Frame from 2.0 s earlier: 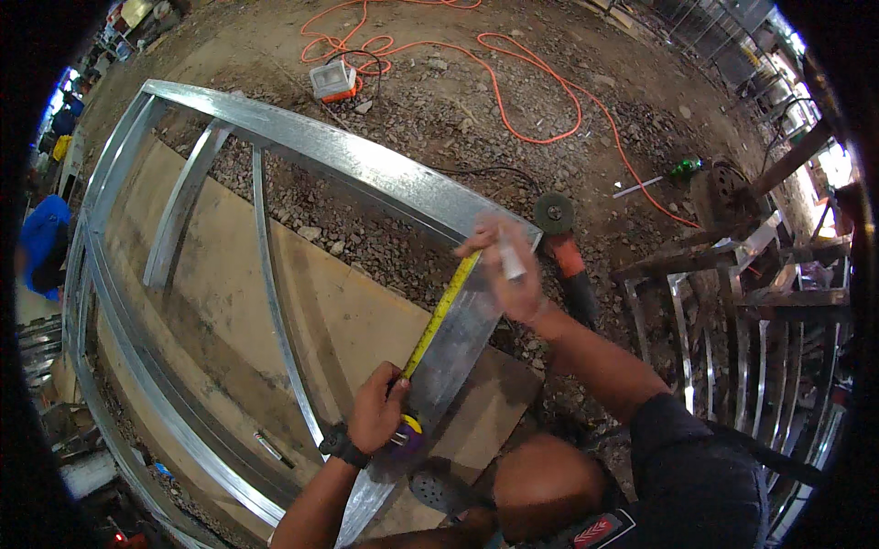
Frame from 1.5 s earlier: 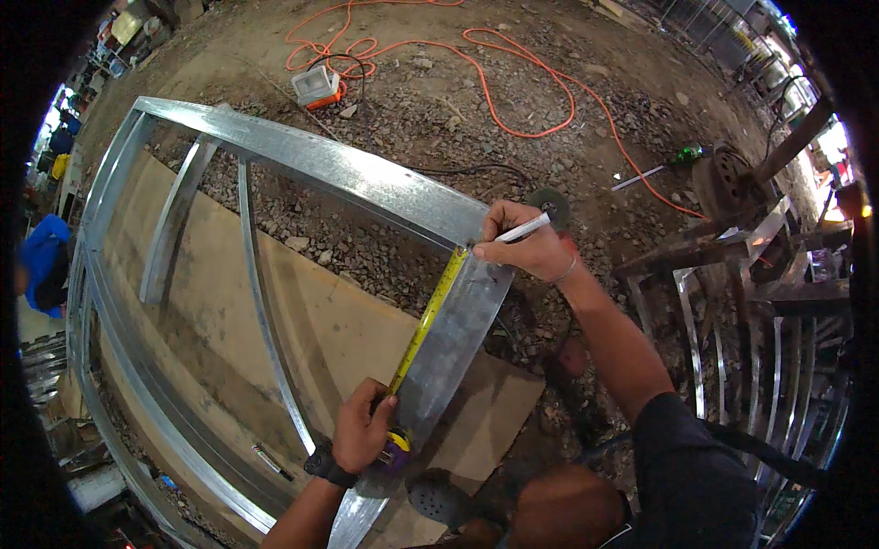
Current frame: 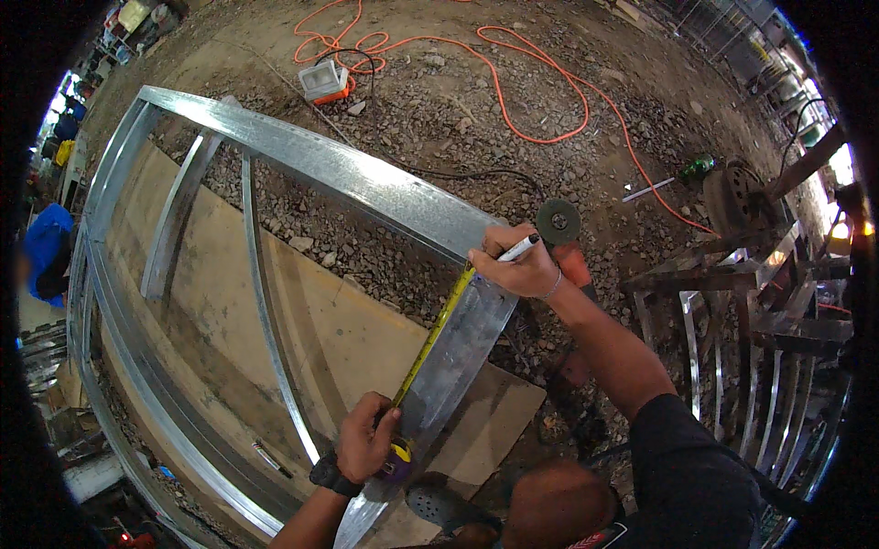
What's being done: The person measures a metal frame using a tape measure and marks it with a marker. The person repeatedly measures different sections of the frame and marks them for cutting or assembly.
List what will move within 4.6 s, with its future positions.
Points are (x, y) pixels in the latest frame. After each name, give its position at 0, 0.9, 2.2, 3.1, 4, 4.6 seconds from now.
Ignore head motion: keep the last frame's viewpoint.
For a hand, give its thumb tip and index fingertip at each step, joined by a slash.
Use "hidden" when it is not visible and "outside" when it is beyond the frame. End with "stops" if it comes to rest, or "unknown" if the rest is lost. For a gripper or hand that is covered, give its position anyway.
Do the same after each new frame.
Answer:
white marker pen: (515, 250) (515, 249) (520, 261) (497, 307) (502, 299) (489, 320)
right hand: (471, 257)/(506, 262) (471, 258)/(506, 262) (472, 265)/(505, 274) (450, 316)/(476, 321) (453, 310)/(485, 316) (441, 327)/(471, 333)

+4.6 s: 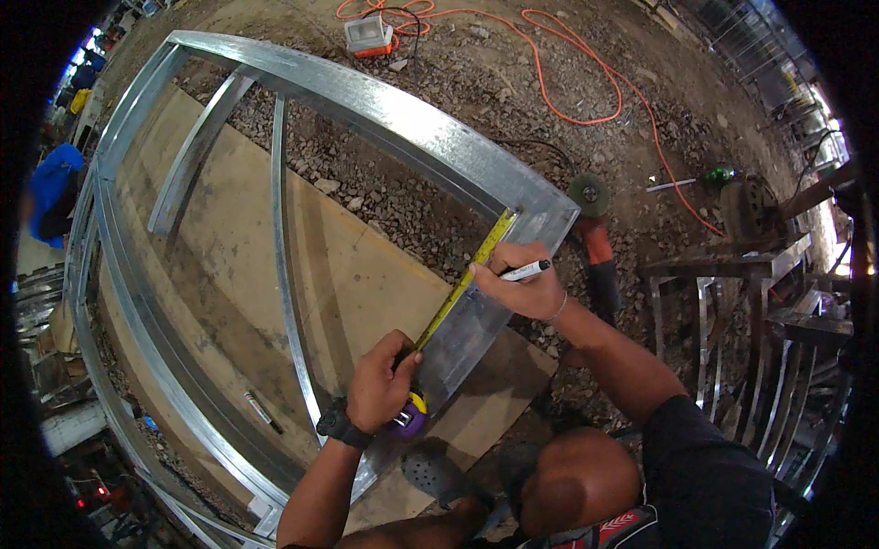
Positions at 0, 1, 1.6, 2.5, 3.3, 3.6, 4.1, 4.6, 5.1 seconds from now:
purple tape measure with yellow blade: (408, 416) (408, 414) (413, 412) (415, 356) (271, 527) (290, 533) (310, 506) stops
white marker pen: (523, 272) (547, 238) (545, 236) (428, 333) (464, 310) (434, 317) (432, 331) (426, 340) (472, 326)
left hand: (416, 358)/(407, 358) (417, 356)/(408, 357) (421, 355)/(410, 351) (428, 363)/(396, 353) (291, 521)/(274, 508) (335, 452)/(315, 435) (349, 420)/(345, 423) (354, 422)/(349, 425) (360, 418)/(356, 422)
right hand: (474, 273)/(504, 283) (507, 226)/(527, 244) (511, 216)/(519, 236) (434, 331)/(393, 316) (455, 310)/(423, 305) (443, 322)/(396, 314) (438, 322)/(395, 318) (423, 333)/(396, 324) (433, 312)/(421, 291)

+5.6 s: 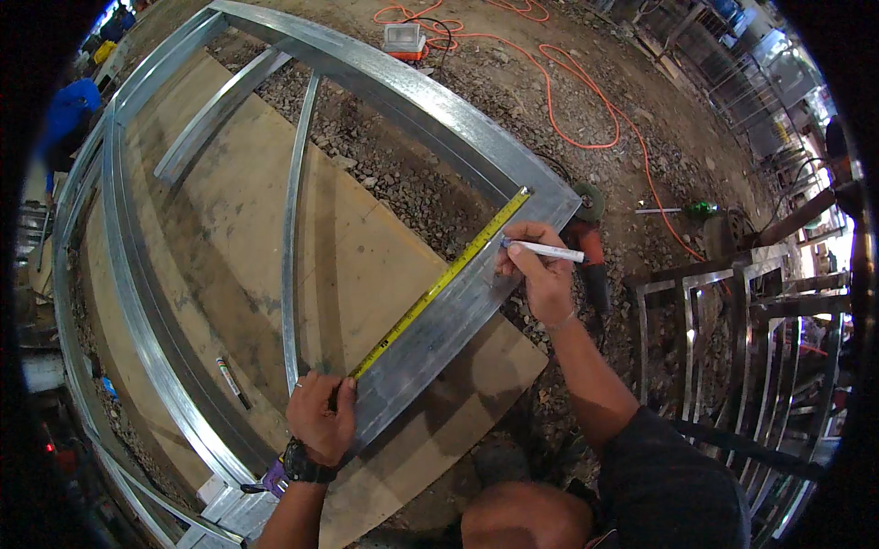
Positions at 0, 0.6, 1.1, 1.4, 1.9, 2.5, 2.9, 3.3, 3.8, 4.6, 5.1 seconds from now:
white marker pen: (545, 250) (546, 253) (511, 242) (507, 241) (506, 242) (547, 281) (512, 318) (510, 316) (499, 325) (498, 282) (496, 281)
right hand: (512, 245)/(508, 232) (503, 245)/(510, 241) (489, 234)/(482, 225) (489, 232)/(481, 225) (487, 232)/(477, 222) (512, 263)/(511, 235) (485, 295)/(484, 285) (478, 296)/(474, 288) (463, 316)/(458, 308) (450, 280)/(474, 286) (450, 277)/(476, 282)

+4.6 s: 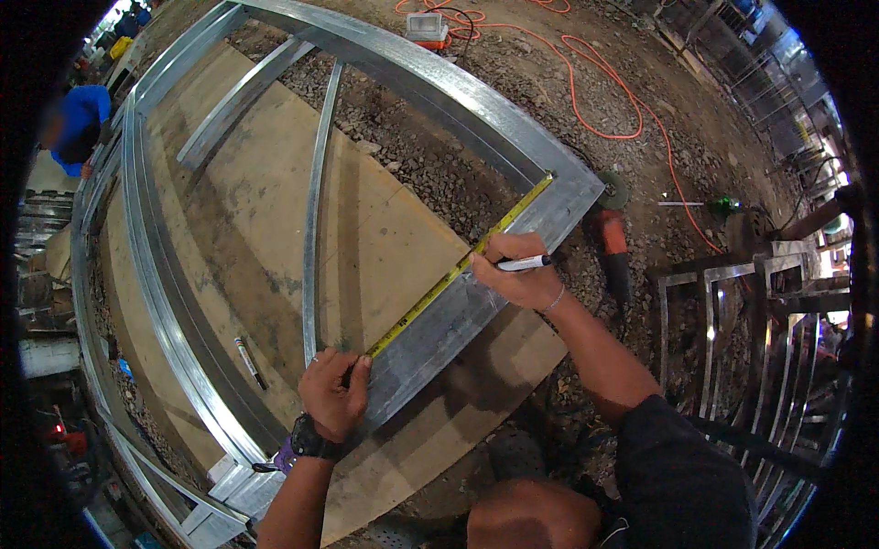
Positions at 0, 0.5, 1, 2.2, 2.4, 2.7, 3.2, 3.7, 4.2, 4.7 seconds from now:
white marker pen: (521, 264) (518, 263) (540, 242) (541, 252) (543, 252) (541, 253) (514, 264) (565, 237) (621, 252) (584, 255)
right hand: (472, 260)/(496, 268) (472, 257)/(499, 263) (490, 233)/(505, 250) (489, 242)/(507, 253) (488, 243)/(507, 254) (486, 244)/(505, 254) (463, 264)/(488, 270) (540, 212)/(552, 232) (617, 221)/(617, 240) (566, 226)/(574, 249)

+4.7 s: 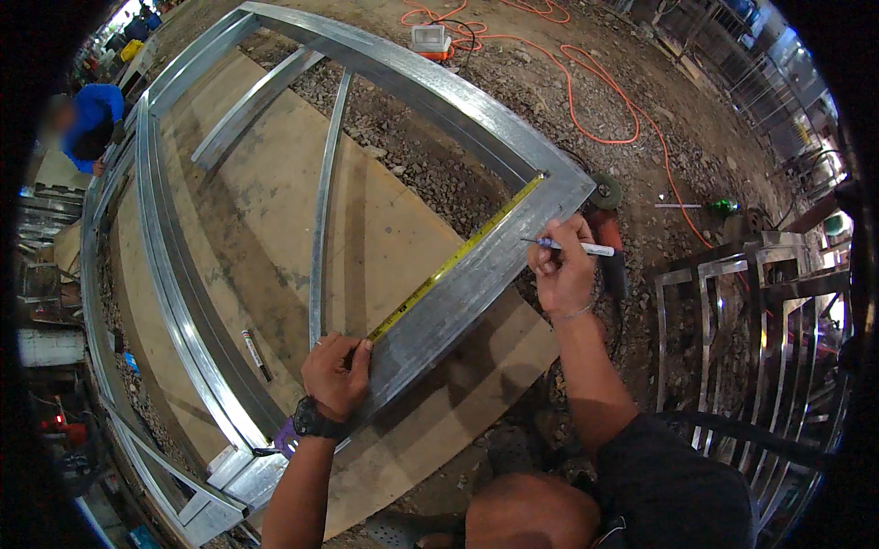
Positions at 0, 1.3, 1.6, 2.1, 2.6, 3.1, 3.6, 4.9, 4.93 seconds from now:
white marker pen: (574, 247) (498, 267) (498, 268) (505, 264) (531, 323) (533, 206) stops
right hand: (556, 220)/(565, 242) (453, 264)/(474, 267) (454, 266)/(472, 266) (457, 260)/(478, 265) (504, 300)/(490, 289) (516, 199)/(507, 184) (513, 198)/(507, 187) stops

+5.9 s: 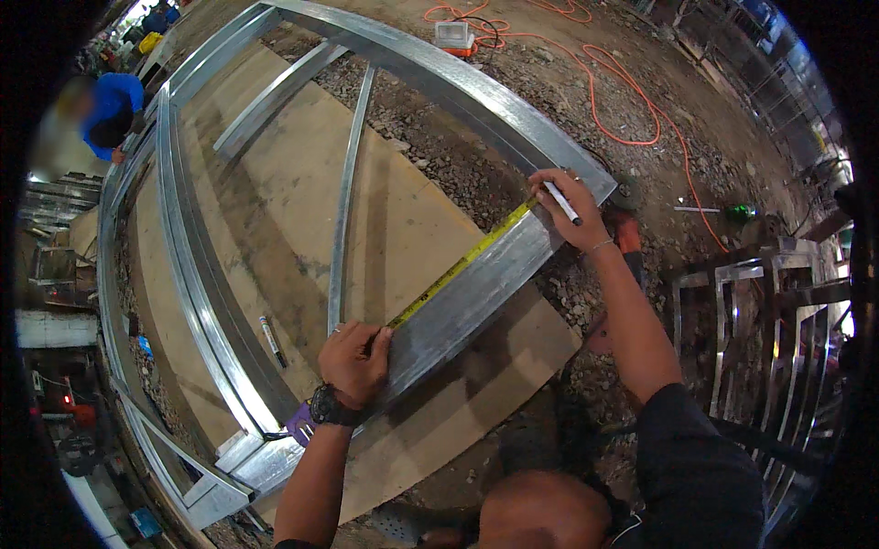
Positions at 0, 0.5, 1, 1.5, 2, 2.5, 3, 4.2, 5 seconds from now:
white marker pen: (560, 202) (560, 202) (559, 202) (559, 203) (559, 202) (559, 202) (559, 202) (545, 275) (489, 312)
right hand: (542, 194)/(534, 181) (539, 195)/(532, 182) (539, 194)/(531, 181) (538, 194)/(530, 184) (538, 195)/(531, 183) (538, 194)/(531, 182) (538, 195)/(531, 183) (509, 259)/(506, 240) (445, 305)/(469, 310)

